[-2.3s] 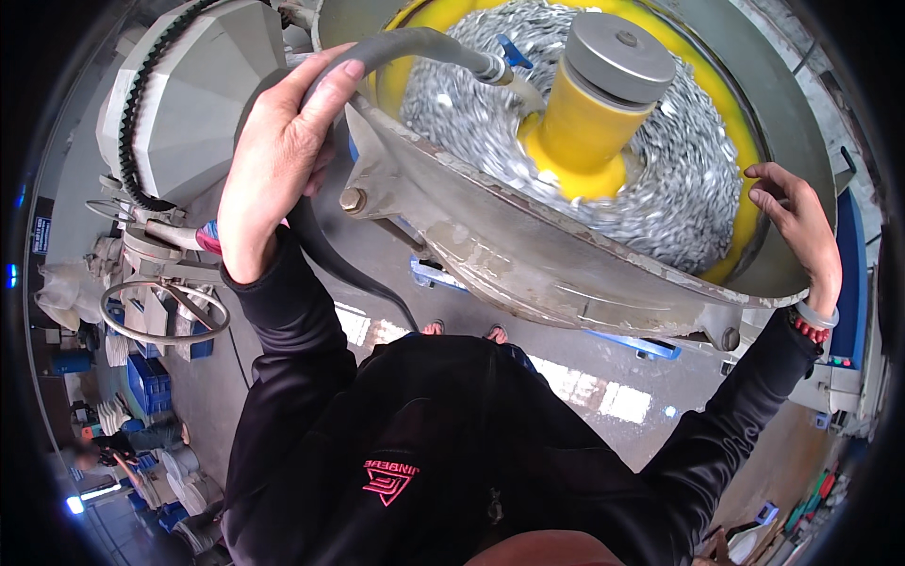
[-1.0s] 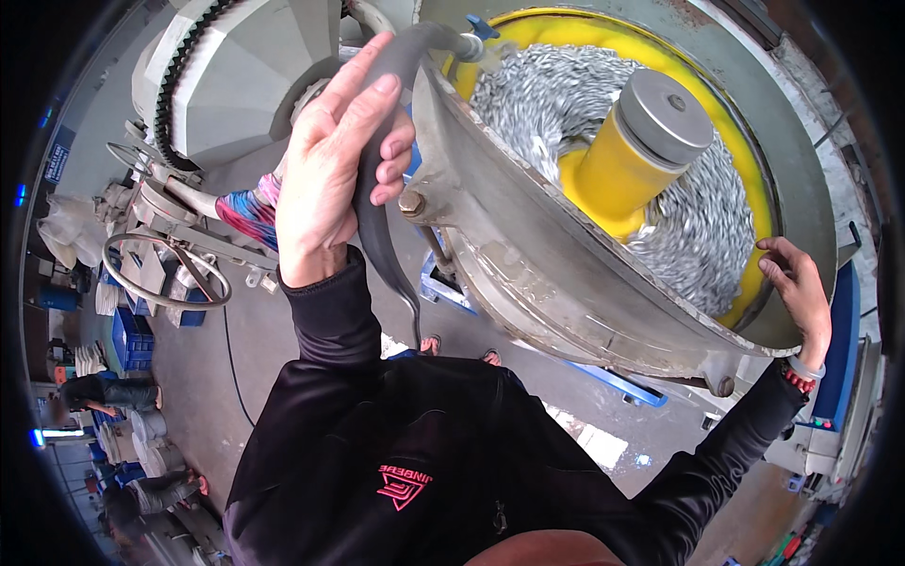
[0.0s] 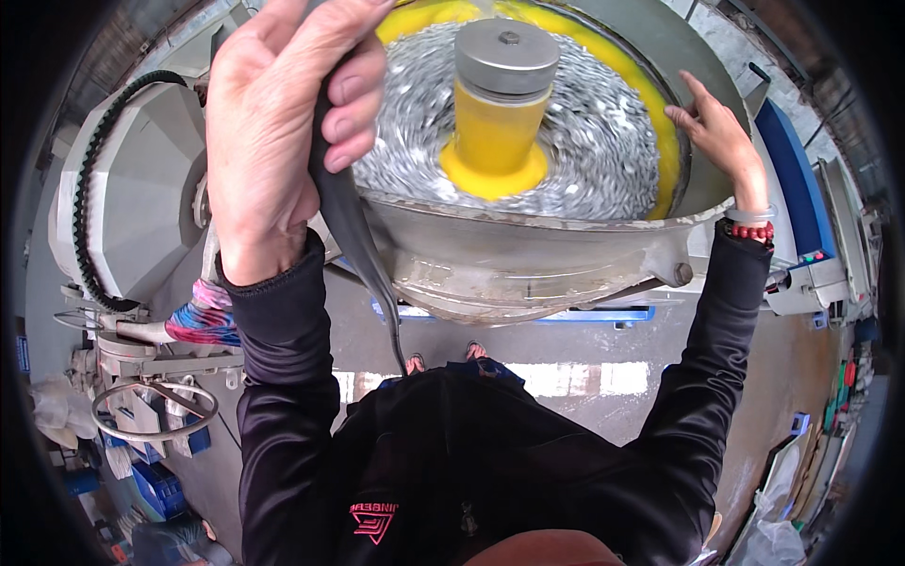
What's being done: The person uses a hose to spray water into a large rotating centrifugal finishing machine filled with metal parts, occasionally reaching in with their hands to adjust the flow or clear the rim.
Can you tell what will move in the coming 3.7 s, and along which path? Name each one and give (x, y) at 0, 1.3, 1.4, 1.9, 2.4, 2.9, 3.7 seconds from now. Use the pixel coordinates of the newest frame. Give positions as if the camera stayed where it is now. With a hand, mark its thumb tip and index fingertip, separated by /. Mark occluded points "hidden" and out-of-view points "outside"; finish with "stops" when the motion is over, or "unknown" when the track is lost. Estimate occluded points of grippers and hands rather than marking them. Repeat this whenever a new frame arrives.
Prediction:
black rubber hose with blue valve nozzle: (334, 184) (240, 150) (221, 187) (99, 278) (74, 315) (127, 239) (258, 161)
left hand: outside (146, 206)/(275, 113) (139, 234)/(215, 158) (93, 124)/(108, 105) unknown
right hand: (666, 108)/(679, 78) (601, 208)/(590, 199) (587, 180)/(547, 167) (703, 109)/(672, 75) (702, 136)/(667, 96) (715, 145)/(684, 98) (775, 223)/(763, 174)

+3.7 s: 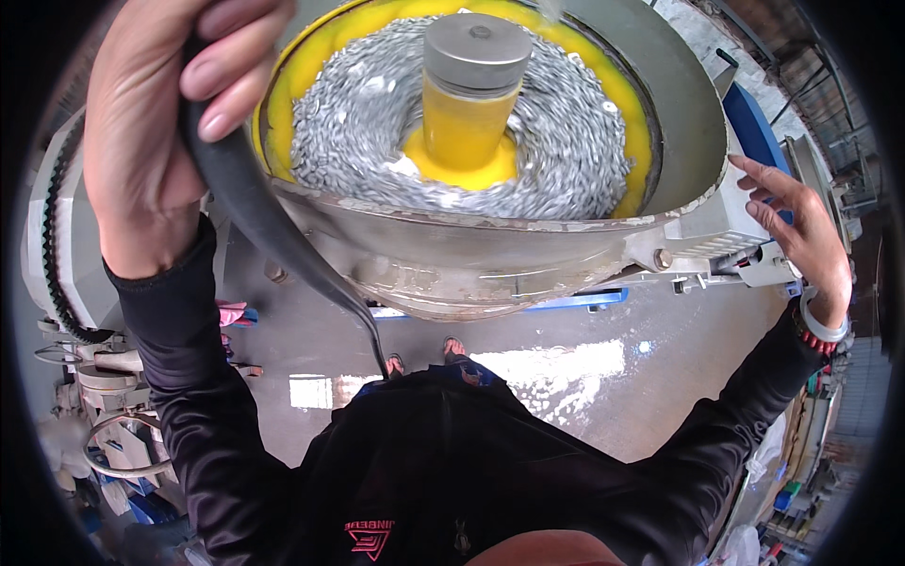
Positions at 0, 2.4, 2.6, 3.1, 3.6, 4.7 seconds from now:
black rubber hose with blue valve nozzle: (233, 177) (54, 268) (112, 137) (334, 115) (365, 159) (379, 85)
left hand: outside (111, 45)/(89, 85) (98, 155)/(94, 137) (360, 146)/(350, 96) (369, 207)/(373, 85) (328, 77)/(341, 83)
right hand: (751, 205)/(737, 159) (670, 143)/(656, 109) (672, 124)/(657, 84) (758, 86)/(734, 57) (754, 81)/(741, 59) (741, 73)/(719, 46)

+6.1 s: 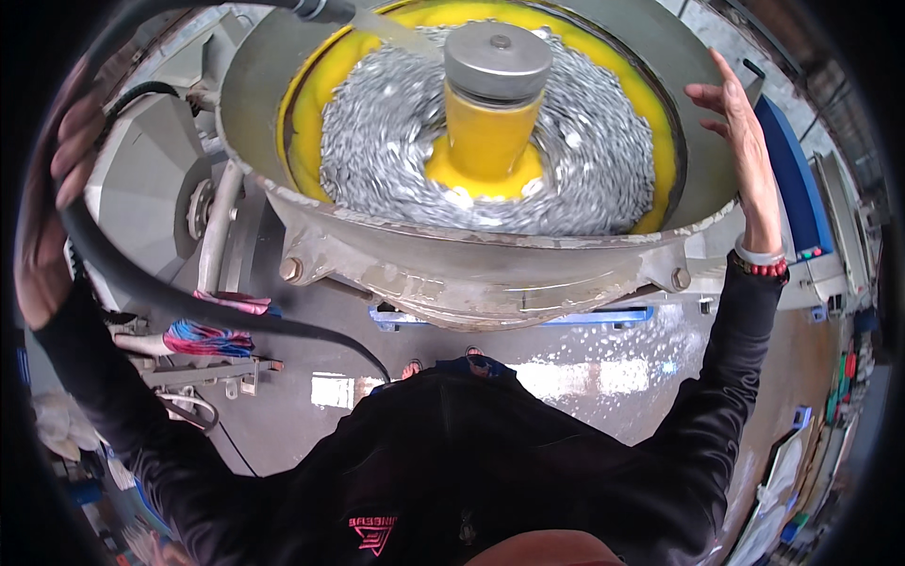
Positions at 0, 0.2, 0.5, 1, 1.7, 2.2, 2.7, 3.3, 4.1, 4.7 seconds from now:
black rubber hose with blue valve nozzle: (96, 248) (138, 226) (358, 203) (116, 253) (135, 241) (128, 144) (243, 237) (269, 151) (266, 277) (114, 323)
right hand: (737, 86)/(712, 55) (752, 95)/(726, 63) (745, 87)/(719, 60) (742, 95)/(717, 61) (741, 105)/(720, 61) (733, 105)/(715, 63) (747, 104)/(733, 70) (756, 103)/(741, 77) (736, 80)/(721, 48) (738, 88)/(718, 49)

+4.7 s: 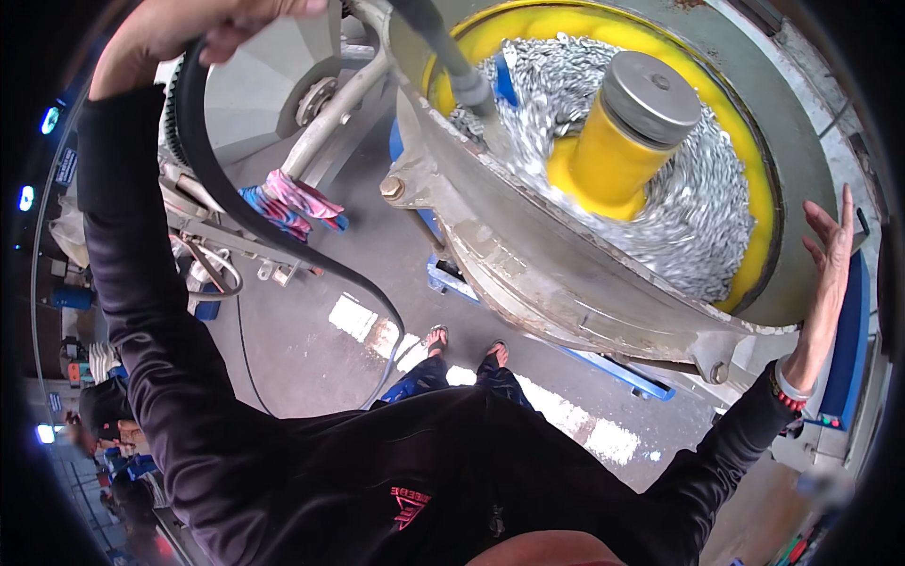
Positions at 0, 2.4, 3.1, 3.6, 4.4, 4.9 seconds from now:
black rubber hose with blue valve nozzle: (202, 156) (494, 344) (519, 361) (520, 356) (489, 237) (331, 107)
small blue drain valve lever: hidden hidden (454, 247) (440, 205) hidden hidden
left hand: outside (413, 253)/(419, 255) (453, 231)/(455, 234) (444, 198)/(448, 209) (455, 329)/(491, 243) (290, 148)/(341, 107)
right hand: (841, 231)/(839, 187) (606, 134)/(713, 112) (675, 140)/(753, 71) (679, 145)/(747, 74) (519, 103)/(534, 84) (850, 263)/(852, 224)

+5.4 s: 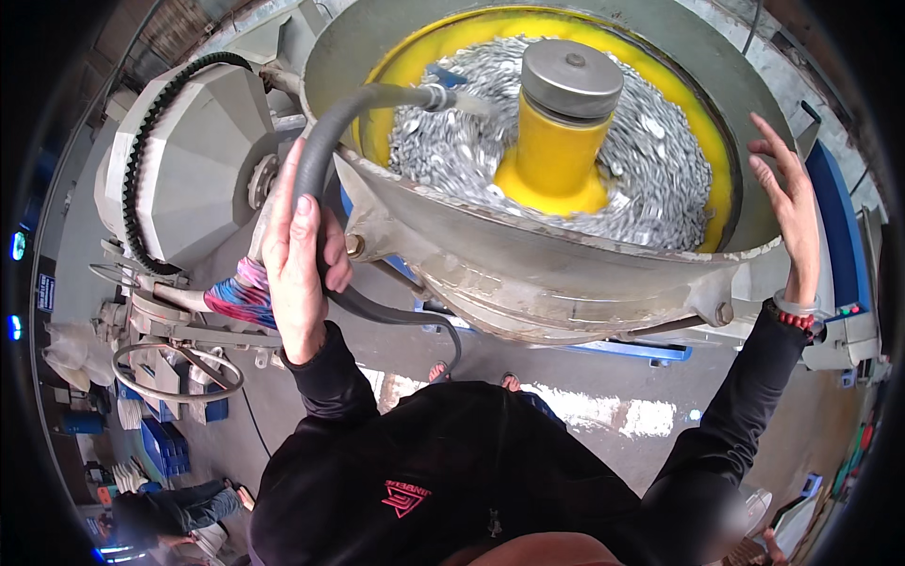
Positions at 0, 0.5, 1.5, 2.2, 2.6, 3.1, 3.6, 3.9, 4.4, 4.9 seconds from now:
black rubber hose with blue valve nozzle: (317, 153) (333, 140) (333, 139) (351, 106) (364, 91) (418, 97) (401, 95) (379, 91) stops
left hand: (302, 192)/(305, 148) (327, 158)/(339, 148) (337, 154)/(338, 141) (337, 149)/(338, 138) (314, 143)/(308, 135) (330, 135)/(317, 119) (324, 138)/(305, 127) (317, 130)/(302, 130) (319, 137)/(302, 135) (302, 134)/(287, 128)
right hand: (757, 158)/(755, 120) (733, 198)/(715, 151) (726, 171)/(718, 144) (768, 144)/(748, 113) (683, 130)/(688, 114) (662, 118)/(673, 109) (658, 112)/(668, 102) (660, 113)/(668, 109) stops

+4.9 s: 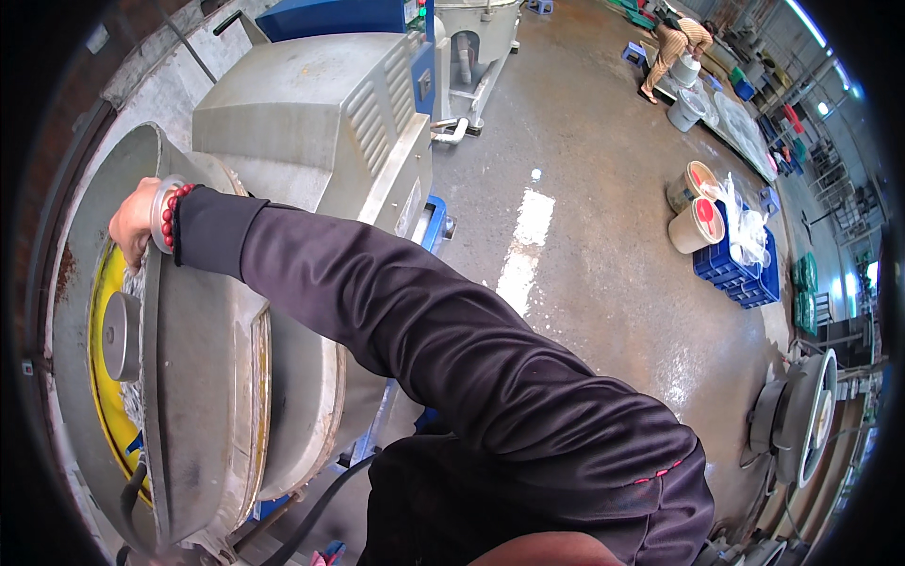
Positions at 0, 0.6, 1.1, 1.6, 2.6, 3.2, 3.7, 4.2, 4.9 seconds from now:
black rubber hose with blue valve nozzle: (129, 507) (154, 554) (149, 549) (149, 547) (127, 520) (120, 507) (133, 528) (128, 518) (140, 528)
left hand: (153, 564)/(154, 564) outside (156, 556)/(155, 545) (155, 556)/(157, 546) (137, 523)/(143, 513) (131, 514)/(139, 506) (143, 533)/(144, 524) (139, 521)/(143, 513) (146, 537)/(151, 532)
right hand: (137, 274)/(139, 252) (135, 305)/(126, 277) (151, 248)/(145, 234) (151, 234)/(148, 220) (130, 269)/(135, 249) (149, 243)/(144, 249) (153, 227)/(137, 242) unknown

